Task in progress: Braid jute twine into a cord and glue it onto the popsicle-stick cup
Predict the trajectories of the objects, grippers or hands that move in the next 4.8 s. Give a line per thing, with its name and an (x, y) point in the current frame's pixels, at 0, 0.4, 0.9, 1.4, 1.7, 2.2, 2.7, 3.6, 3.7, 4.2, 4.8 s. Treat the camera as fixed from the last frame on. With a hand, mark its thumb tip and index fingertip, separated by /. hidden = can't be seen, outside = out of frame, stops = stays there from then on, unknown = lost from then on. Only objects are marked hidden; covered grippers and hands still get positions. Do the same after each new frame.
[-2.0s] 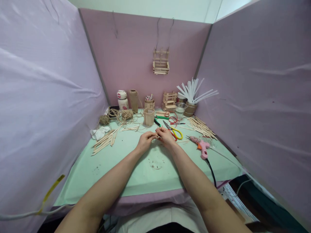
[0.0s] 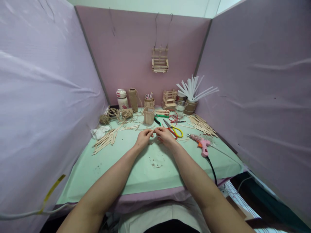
right hand: (154, 129)/(155, 131) (154, 129)/(155, 131) (154, 128)/(154, 131) (153, 129)/(153, 131) (154, 129)/(154, 131) (154, 129)/(152, 130) (155, 131)/(154, 133) (155, 129)/(155, 131) (156, 128)/(156, 131) (160, 125)/(160, 127) (156, 125)/(153, 130)

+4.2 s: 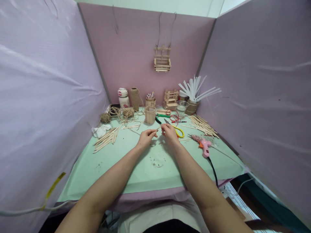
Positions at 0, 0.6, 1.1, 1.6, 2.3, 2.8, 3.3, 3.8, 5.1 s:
right hand: (162, 124)/(162, 127) (158, 124)/(155, 130) (158, 126)/(159, 128) (159, 126)/(159, 130) (156, 130)/(153, 131) (155, 128)/(156, 130) (156, 127)/(158, 129) (156, 128)/(158, 128) (156, 129)/(155, 130)

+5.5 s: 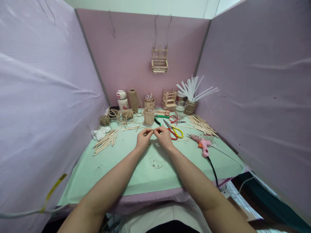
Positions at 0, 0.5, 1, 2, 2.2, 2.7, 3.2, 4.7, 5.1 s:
braided jute twine cord: (153, 133) (150, 141) (155, 134) (153, 133) (153, 133) (154, 132) (154, 136) stops

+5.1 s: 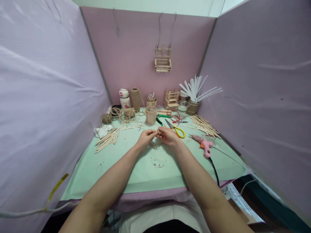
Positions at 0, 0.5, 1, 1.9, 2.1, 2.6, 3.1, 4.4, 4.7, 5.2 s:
right hand: (158, 128)/(159, 130) (162, 127)/(163, 129) (165, 125)/(165, 128) (157, 129)/(154, 129) stops

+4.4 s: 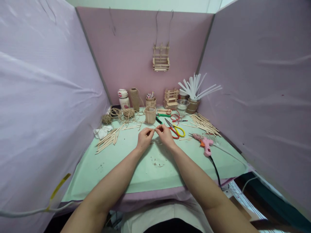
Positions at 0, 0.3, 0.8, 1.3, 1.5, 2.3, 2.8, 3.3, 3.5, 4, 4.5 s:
right hand: (156, 129)/(156, 130) (156, 129)/(155, 130) (156, 130)/(155, 131) (156, 129)/(155, 130) (155, 130)/(155, 131) (156, 128)/(156, 130) (160, 124)/(161, 127) (161, 121)/(158, 129) (158, 123)/(155, 131) (158, 125)/(157, 128) (157, 130)/(153, 126)

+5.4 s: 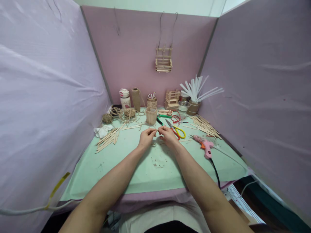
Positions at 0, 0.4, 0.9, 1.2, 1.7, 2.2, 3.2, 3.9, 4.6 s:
braided jute twine cord: (156, 134) (158, 134) (156, 132) (156, 132) (155, 132) (155, 134) (152, 139) (161, 137) (157, 137)
left hand: (157, 130)/(158, 131) (157, 132)/(159, 132) (156, 131)/(156, 134) (156, 131)/(156, 134) (155, 130)/(155, 131) (156, 131)/(156, 132) (154, 130)/(154, 131) (162, 135)/(161, 138) (157, 130)/(160, 132)
right hand: (157, 128)/(159, 130) (158, 126)/(159, 130) (157, 127)/(159, 129) (156, 129)/(156, 131) (156, 129)/(156, 130) (156, 130)/(157, 132) (156, 130)/(155, 132) (164, 124)/(164, 128) (162, 125)/(163, 127)

